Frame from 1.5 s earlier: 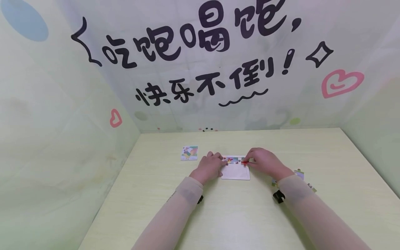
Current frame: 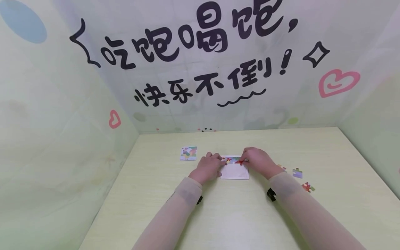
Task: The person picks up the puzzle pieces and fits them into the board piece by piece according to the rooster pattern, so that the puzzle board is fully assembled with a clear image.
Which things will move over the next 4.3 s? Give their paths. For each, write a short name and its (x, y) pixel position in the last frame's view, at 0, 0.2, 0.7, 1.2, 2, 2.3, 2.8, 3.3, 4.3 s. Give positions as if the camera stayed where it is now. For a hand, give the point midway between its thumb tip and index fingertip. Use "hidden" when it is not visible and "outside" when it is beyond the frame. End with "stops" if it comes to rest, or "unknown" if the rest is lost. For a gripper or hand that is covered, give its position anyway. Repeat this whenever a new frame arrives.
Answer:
right hand: (243, 164) (243, 164) (243, 164) (243, 165) (260, 164) (263, 165) (268, 171) (273, 179) (276, 184)

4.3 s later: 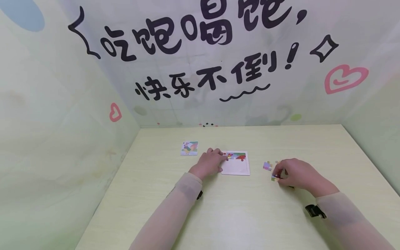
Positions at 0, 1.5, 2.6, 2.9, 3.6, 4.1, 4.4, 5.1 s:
blue and green rooster chest puzzle piece: (276, 177) (274, 180) (242, 166) (237, 163) (230, 162) stops
right hand: (278, 182) (277, 182) (246, 169) (240, 166) (232, 165) stops

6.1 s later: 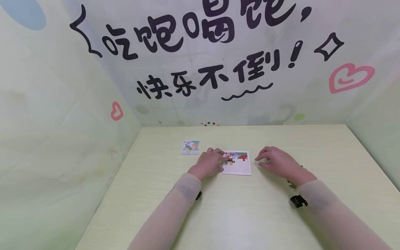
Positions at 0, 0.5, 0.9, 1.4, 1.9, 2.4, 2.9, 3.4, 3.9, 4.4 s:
dark green rooster wing puzzle piece: (292, 185) (292, 185) (292, 185) (292, 185) (292, 183) (293, 183) (291, 182) (289, 180) (283, 179) (273, 176)
right hand: (260, 165) (275, 165) (281, 168) (288, 178) (293, 184) (296, 187) (294, 185) (292, 183) (287, 181) (277, 177)

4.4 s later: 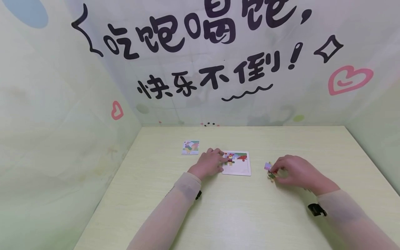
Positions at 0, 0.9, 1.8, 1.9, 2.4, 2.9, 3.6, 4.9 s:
dark green rooster wing puzzle piece: (273, 176) (255, 172) (244, 167) (243, 167) (239, 164) (237, 163) stops
right hand: (277, 178) (259, 173) (247, 170) (246, 170) (242, 167) stops

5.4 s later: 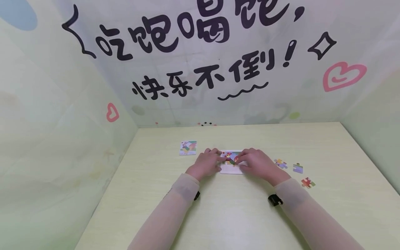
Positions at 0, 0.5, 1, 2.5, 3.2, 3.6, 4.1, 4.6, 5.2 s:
red-orange rooster tail puzzle piece: (308, 183) (308, 183) (308, 183) (308, 183) (308, 183) (307, 182) (307, 182) (305, 181) (297, 179)
right hand: (240, 166) (251, 166) (261, 168) (294, 175) (306, 185) (311, 185) (311, 185) (309, 185) (300, 182)

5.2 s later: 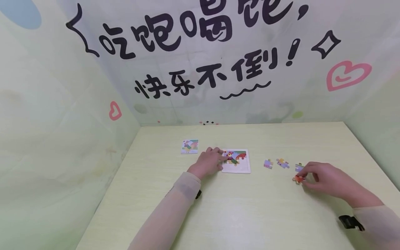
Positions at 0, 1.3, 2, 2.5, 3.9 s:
red-orange rooster tail puzzle piece: (299, 179) (276, 172) (264, 168) (259, 168) (243, 160)
right hand: (302, 183) (281, 176) (270, 172) (264, 172) (249, 164)

